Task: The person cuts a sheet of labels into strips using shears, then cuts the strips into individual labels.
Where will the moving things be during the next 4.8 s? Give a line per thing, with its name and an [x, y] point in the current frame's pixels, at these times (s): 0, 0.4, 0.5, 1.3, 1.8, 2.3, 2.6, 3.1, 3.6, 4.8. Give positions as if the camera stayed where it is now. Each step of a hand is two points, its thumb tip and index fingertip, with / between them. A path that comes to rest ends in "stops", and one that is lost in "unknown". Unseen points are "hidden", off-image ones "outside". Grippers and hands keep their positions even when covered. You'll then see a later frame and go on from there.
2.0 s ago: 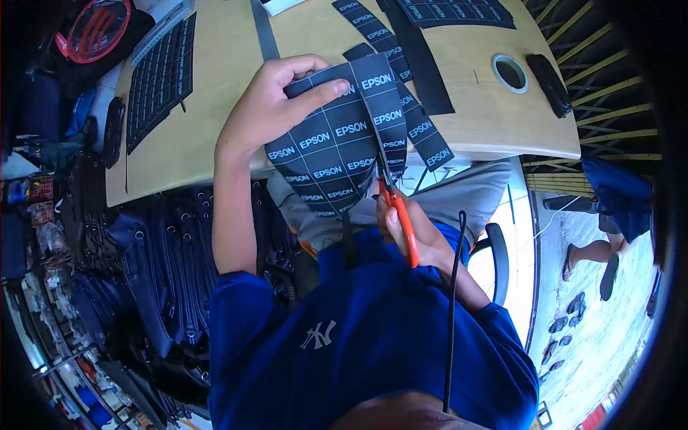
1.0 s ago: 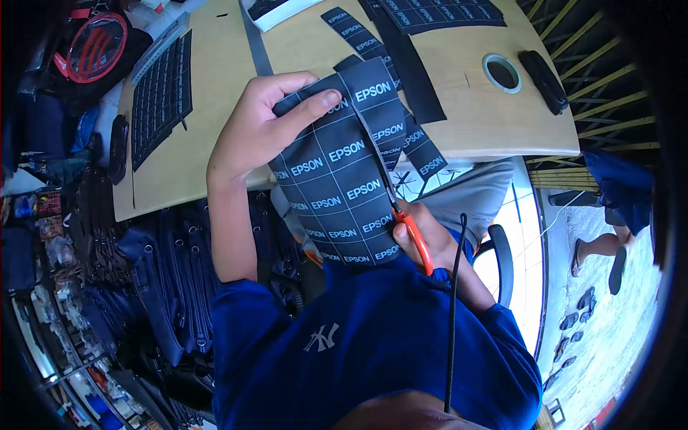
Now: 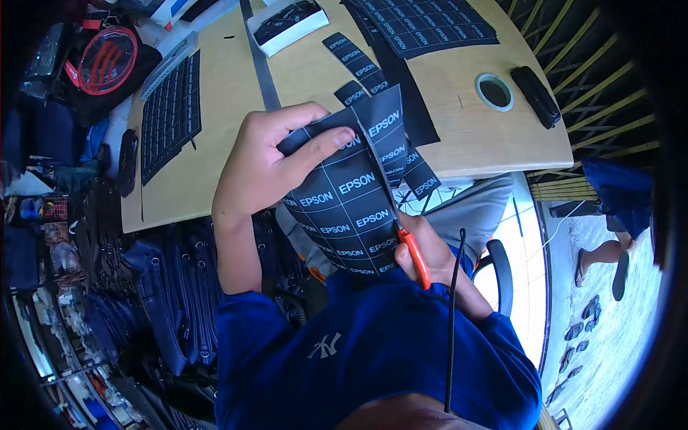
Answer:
orange-handled shears: [399, 224] [399, 225] [398, 223] [384, 175] [357, 117] [326, 67] [367, 48] [448, 135] [425, 188] [327, 100]
black EPSON label sheet: [346, 191] [350, 189] [348, 186] [314, 140] [283, 89] [262, 97] [204, 126] [225, 226] [323, 210] [289, 146]
left hand: [346, 136]/[335, 135] [349, 137]/[339, 138] [351, 133]/[338, 133] [319, 78]/[308, 86] [283, 29]/[281, 35] [240, 33]/[248, 42] [180, 73]/[192, 76] [214, 151]/[217, 141] [320, 120]/[308, 103] [303, 191]/[321, 197]
right hand: [388, 248]/[373, 217] [382, 244]/[376, 225] [382, 243]/[379, 230] [368, 199]/[364, 182] [333, 127]/[357, 150] [311, 70]/[324, 119] [344, 81]/[377, 83] [402, 182]/[407, 142] [376, 230]/[392, 212] [340, 138]/[353, 115]

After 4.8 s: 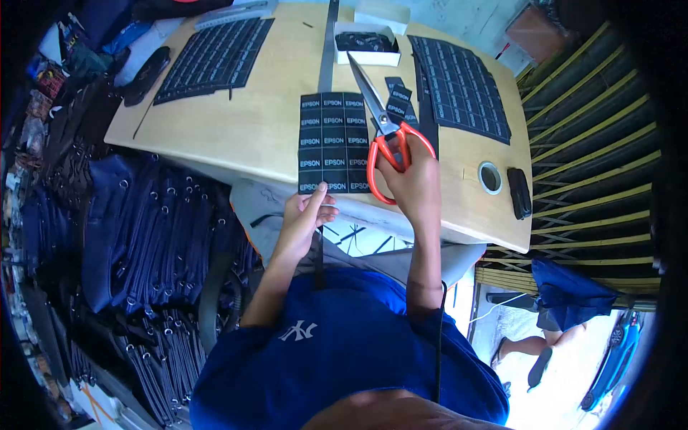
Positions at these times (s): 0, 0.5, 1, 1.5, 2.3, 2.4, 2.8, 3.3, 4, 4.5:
orange-handled shears: [386, 127] [405, 213] [398, 254] [394, 282] [389, 267] [388, 267] [385, 265] [382, 266] [378, 271] [379, 262]
black EPSON label sheet: [333, 143] [335, 145] [334, 157] [349, 165] [355, 178] [355, 177] [349, 177] [347, 178] [350, 180] [352, 181]
left hand: [321, 184]/[329, 197] [313, 189]/[323, 196] [325, 201]/[337, 206] [353, 217]/[355, 213] [368, 226]/[367, 221] [367, 226]/[366, 221] [363, 224]/[362, 219] [363, 225]/[361, 222] unknown
right hand: [382, 158]/[397, 147] [394, 243]/[402, 227] [390, 280]/[397, 268] [387, 303]/[393, 290] [394, 291]/[385, 295] [394, 291]/[384, 295] [391, 290]/[383, 293] [378, 285]/[379, 295] [372, 285]/[375, 298] [382, 280]/[377, 289]

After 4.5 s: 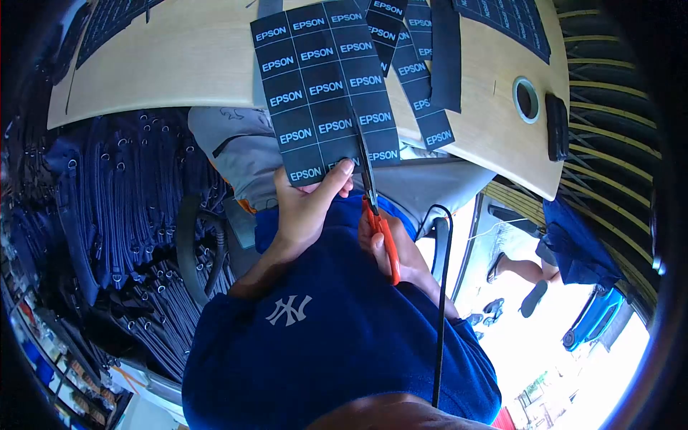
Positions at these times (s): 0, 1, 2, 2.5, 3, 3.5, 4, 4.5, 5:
black EPSON label sheet: [325, 90] [313, 91] [325, 107] [324, 109] [331, 127] [334, 130] [334, 128] [339, 146] [339, 145]
left hand: [348, 166]/[345, 161] [300, 124]/[308, 119] [332, 147]/[331, 137] [320, 131]/[324, 130] [325, 134]/[323, 130] [332, 138]/[330, 132] [323, 130]/[323, 127] [334, 132]/[334, 126] [331, 133]/[332, 127]
right hand: [375, 241]/[369, 235] [361, 234]/[372, 245] [370, 234]/[370, 239] [365, 225]/[374, 239] [380, 238]/[372, 236] [375, 228]/[365, 233] [364, 224]/[369, 237] [382, 233]/[371, 235] [376, 232]/[370, 235]

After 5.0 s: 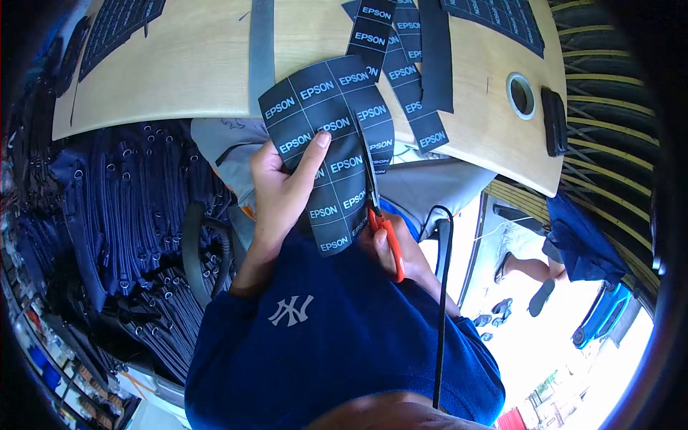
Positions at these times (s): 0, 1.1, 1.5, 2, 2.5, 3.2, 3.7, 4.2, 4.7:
orange-handled shears: [375, 206] [373, 210] [377, 210] [378, 210] [381, 213] [382, 216] [381, 210] [378, 206] [396, 159]
black EPSON label sheet: [332, 150] [325, 126] [337, 158] [338, 158] [341, 161] [339, 154] [342, 170] [337, 168] [325, 104]
left hand: [325, 139]/[325, 134] [316, 125]/[315, 119] [329, 139]/[327, 132] [329, 139]/[327, 134] [332, 140]/[328, 135] [323, 122]/[322, 116] [329, 135]/[324, 126] [326, 123]/[324, 119] [331, 19]/[318, 16]
right hand: [372, 235]/[369, 238] [366, 240]/[370, 243] [375, 237]/[367, 237] [371, 238]/[354, 221] [377, 229]/[354, 221] [369, 232]/[368, 235] [376, 235]/[367, 230] [370, 227]/[372, 236] [379, 200]/[375, 191]

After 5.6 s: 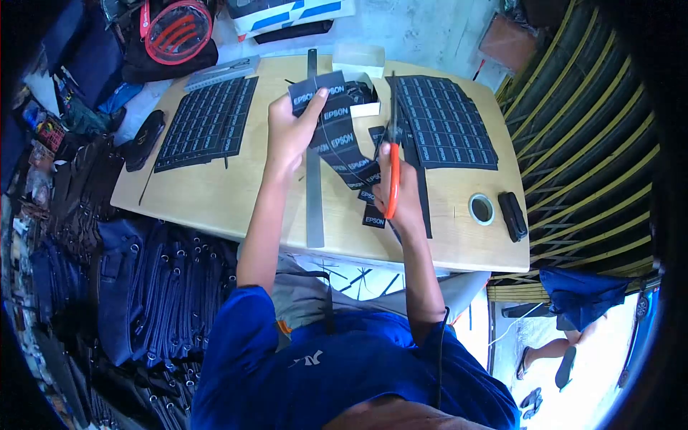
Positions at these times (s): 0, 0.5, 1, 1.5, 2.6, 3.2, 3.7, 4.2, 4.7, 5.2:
orange-handled shears: [393, 143] [400, 164] [353, 162] [330, 174] [368, 325] [352, 315] [350, 314] [350, 318] [349, 314] [347, 313]
black EPSON label sheet: [338, 132] [339, 157] [309, 189] [304, 223] [314, 229] [315, 234] [317, 235] [315, 233] [312, 234] [315, 239]
left hand: [326, 93]/[326, 94] [348, 122]/[351, 122] [285, 152]/[283, 145] [314, 257]/[317, 256] [321, 269]/[322, 268] [325, 275]/[324, 275] [326, 277]/[324, 277] [326, 277]/[324, 279] [315, 257]/[319, 260] [320, 262]/[322, 268]
right hand: [384, 147]/[377, 181] [364, 192]/[370, 176] [325, 192]/[339, 191] [325, 202]/[340, 200] [362, 347]/[371, 337] [348, 335]/[352, 335] [346, 330]/[351, 336] [343, 331]/[353, 339] [342, 332]/[353, 337] [339, 331]/[349, 333]

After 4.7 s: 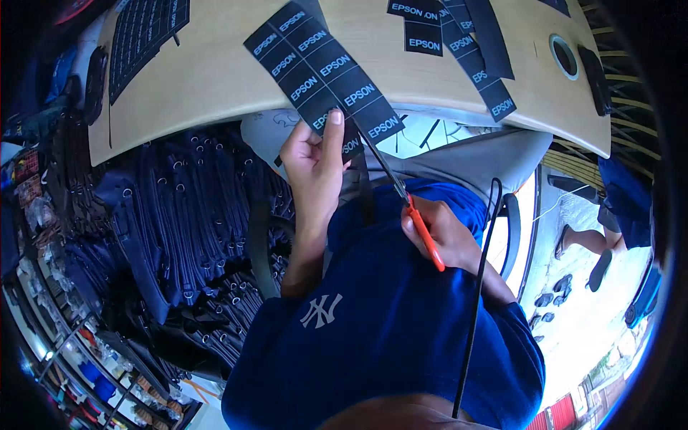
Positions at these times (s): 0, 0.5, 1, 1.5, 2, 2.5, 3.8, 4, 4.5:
black EPSON label sheet: [323, 80] [330, 86] [333, 87] [344, 95] [342, 93] [349, 101] [358, 107] [358, 104] [365, 114]
left hand: [335, 114]/[344, 118] [345, 122]/[351, 129] [335, 111]/[345, 121] [349, 121]/[355, 131] [340, 108]/[351, 123] [347, 115]/[354, 124] [356, 116]/[360, 122] [346, 101]/[356, 112] [358, 114]/[364, 116]
right hand: [397, 225]/[410, 226] [392, 225]/[404, 221] [395, 220]/[408, 225] [397, 221]/[402, 219] [394, 215]/[410, 226] [392, 219]/[400, 217] [395, 206]/[404, 219] [397, 213]/[409, 219] [396, 210]/[403, 214]

